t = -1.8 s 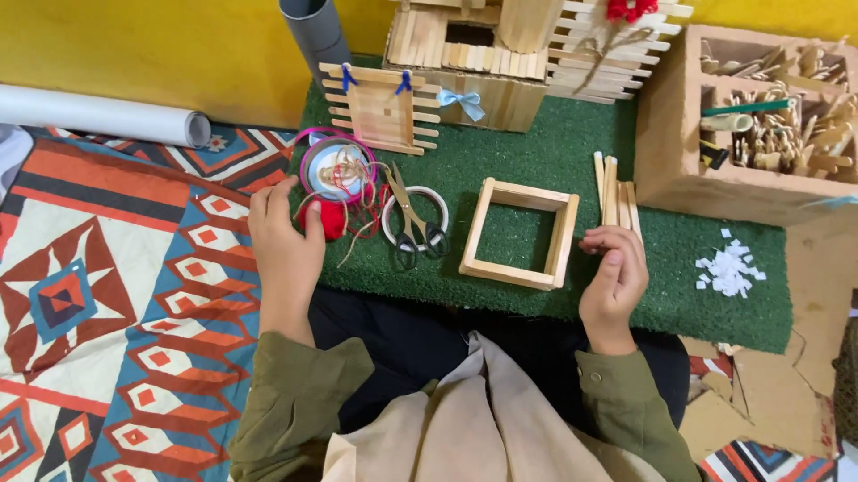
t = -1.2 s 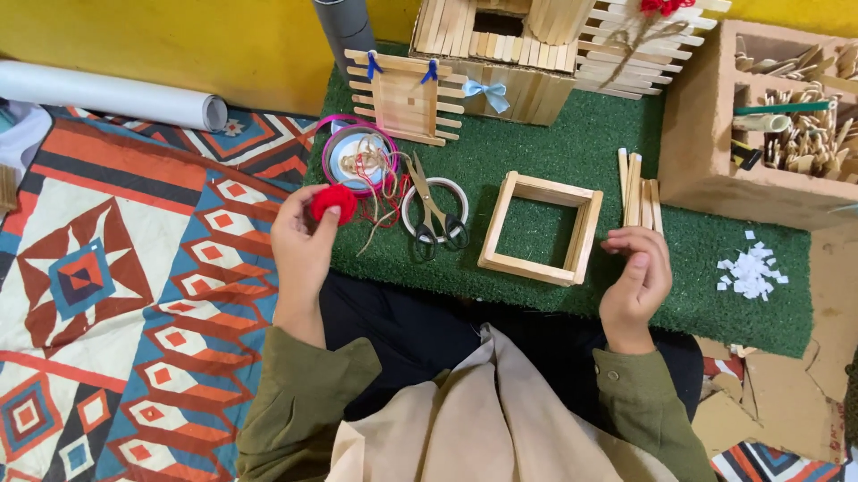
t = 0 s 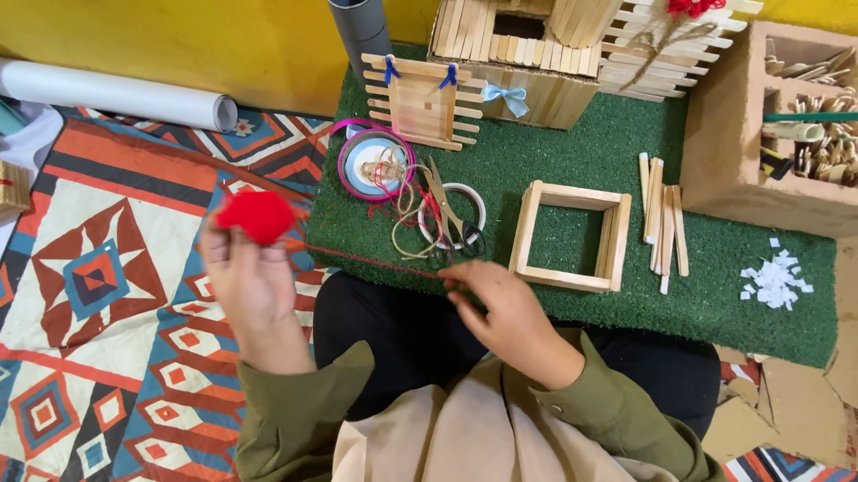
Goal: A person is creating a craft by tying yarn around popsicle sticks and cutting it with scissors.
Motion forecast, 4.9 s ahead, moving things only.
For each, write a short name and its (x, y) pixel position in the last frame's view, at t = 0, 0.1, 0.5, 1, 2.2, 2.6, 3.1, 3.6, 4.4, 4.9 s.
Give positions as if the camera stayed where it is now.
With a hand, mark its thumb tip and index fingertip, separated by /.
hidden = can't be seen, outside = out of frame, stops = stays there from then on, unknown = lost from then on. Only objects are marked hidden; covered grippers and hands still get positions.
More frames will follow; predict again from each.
red yarn ball: (257, 217) (211, 224) (188, 302) (153, 264) (364, 208) (366, 202) (387, 195) (391, 215) stops
short piece of jute twine: (406, 238) (406, 238) (406, 238) (406, 238) (406, 232) (506, 193) (648, 152) (516, 241) (424, 307) (298, 198)
left hand: (234, 223)/(227, 208) (190, 234)/(177, 221) (169, 306)/(161, 272) (148, 268)/(135, 246) (382, 209)/(378, 211) (391, 215)/(387, 211) (400, 224)/(402, 191) (491, 250)/(498, 236) (470, 339)/(421, 273) (323, 161)/(284, 192)
right hand: (454, 296)/(440, 278) (445, 304)/(430, 282) (439, 236)/(437, 212) (580, 171)/(597, 118) (437, 218)/(450, 223) (533, 196)/(538, 205) (704, 167)/(709, 187) (530, 248)/(534, 249) (581, 285)/(581, 292) (539, 283)/(545, 230)

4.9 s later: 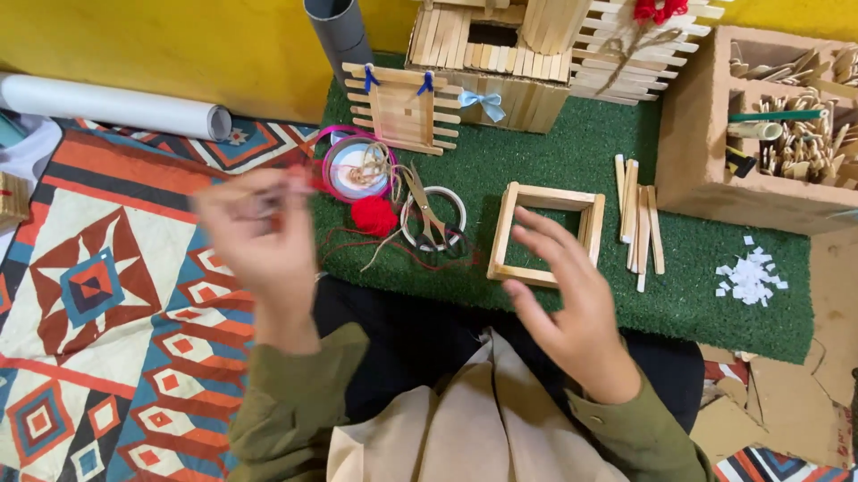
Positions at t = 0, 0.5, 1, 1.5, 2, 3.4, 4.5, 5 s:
short piece of jute twine: (275, 201) (335, 204) (364, 240) (345, 224) (312, 226) (532, 258) (540, 275) (531, 278)
left hand: (299, 166)/(262, 195) (364, 217)/(323, 207) (333, 214)/(348, 233) (340, 226)/(368, 213) (286, 209)/(294, 233) (535, 274)/(526, 267) (537, 281)/(535, 270) (529, 283)/(528, 274)
right hand: (508, 276)/(510, 226) (552, 280)/(543, 265) (543, 282)/(535, 265) (547, 280)/(542, 264) (555, 275)/(545, 264) (544, 271)/(547, 265) stops

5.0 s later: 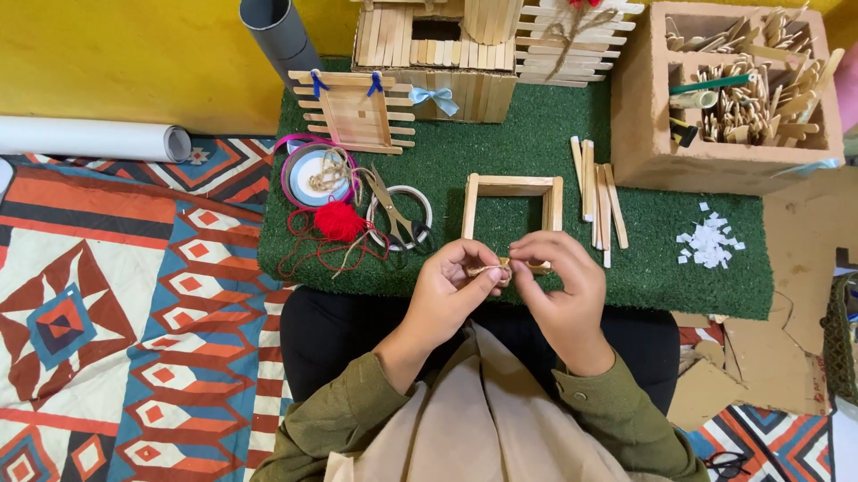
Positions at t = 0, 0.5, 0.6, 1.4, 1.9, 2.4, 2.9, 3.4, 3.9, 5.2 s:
short piece of jute twine: (493, 266) (489, 265) (495, 262) (495, 261) (494, 258) (493, 263) (501, 260) (508, 259) (503, 248) (500, 259)

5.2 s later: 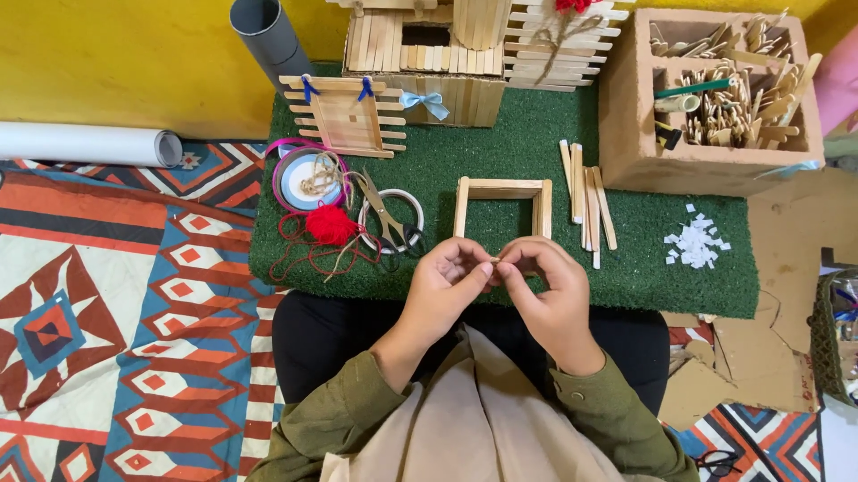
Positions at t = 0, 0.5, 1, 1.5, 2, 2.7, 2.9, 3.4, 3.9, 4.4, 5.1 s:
left hand: (490, 267)/(490, 260) (495, 274)/(498, 267) (486, 265)/(488, 255) (494, 265)/(496, 249) (501, 267)/(500, 241) (491, 262)/(494, 256) (500, 265)/(500, 251) (503, 269)/(505, 258) (500, 267)/(502, 251) (494, 257)/(498, 249) (496, 272)/(488, 254)
right hand: (503, 260)/(505, 262) (514, 255)/(512, 257) (508, 269)/(508, 260) (508, 270)/(507, 261) (506, 267)/(508, 261) (505, 259)/(509, 244) (507, 261)/(504, 257) (509, 260)/(508, 257) (508, 266)/(508, 253) (507, 263)/(513, 261) (503, 269)/(495, 252)

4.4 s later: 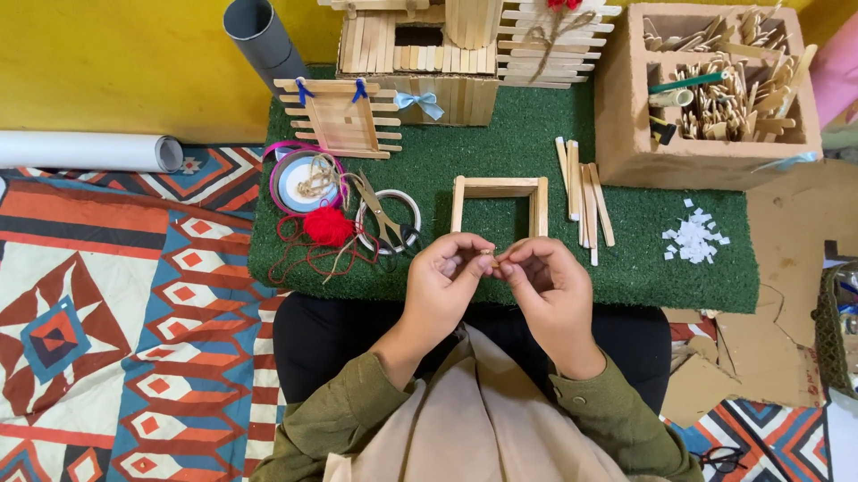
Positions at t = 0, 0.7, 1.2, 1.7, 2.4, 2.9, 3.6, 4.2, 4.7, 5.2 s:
left hand: (491, 255)/(495, 247) (494, 270)/(486, 252) (494, 271)/(490, 257) (493, 275)/(494, 261) (492, 262)/(497, 254) (491, 260)/(493, 251) (497, 271)/(491, 250) (482, 254)/(489, 241) (491, 258)/(492, 245) (493, 261)/(495, 249)
right hand: (504, 260)/(510, 259) (500, 267)/(492, 250) (497, 274)/(493, 256) (505, 262)/(501, 266) (511, 273)/(515, 255) (506, 273)/(512, 262) (499, 265)/(502, 259) (511, 258)/(510, 254) (504, 262)/(507, 258) (500, 261)/(502, 262)

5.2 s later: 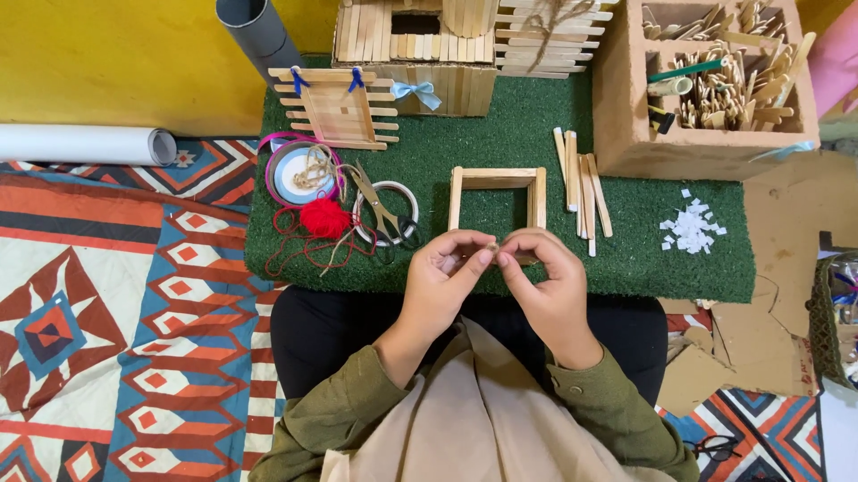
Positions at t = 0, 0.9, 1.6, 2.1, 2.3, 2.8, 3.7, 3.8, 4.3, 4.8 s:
short piece of jute twine: (495, 249) (503, 258) (503, 254) (499, 249) (495, 251) (503, 271) (493, 258) (489, 258) (487, 263) (486, 276)
left hand: (492, 253)/(494, 240) (506, 267)/(507, 254) (495, 257)/(495, 250) (494, 257)/(494, 246) (491, 264)/(484, 250) (497, 277)/(494, 257) (489, 248)/(491, 253) stops
right hand: (500, 253)/(501, 254) (511, 255)/(511, 258) (519, 251)/(521, 225) (501, 258)/(501, 249) (496, 264)/(495, 255) (507, 262)/(502, 269) (494, 275)/(494, 272) (495, 272)/(491, 268) (483, 274)/(486, 271) (484, 275)/(485, 274)

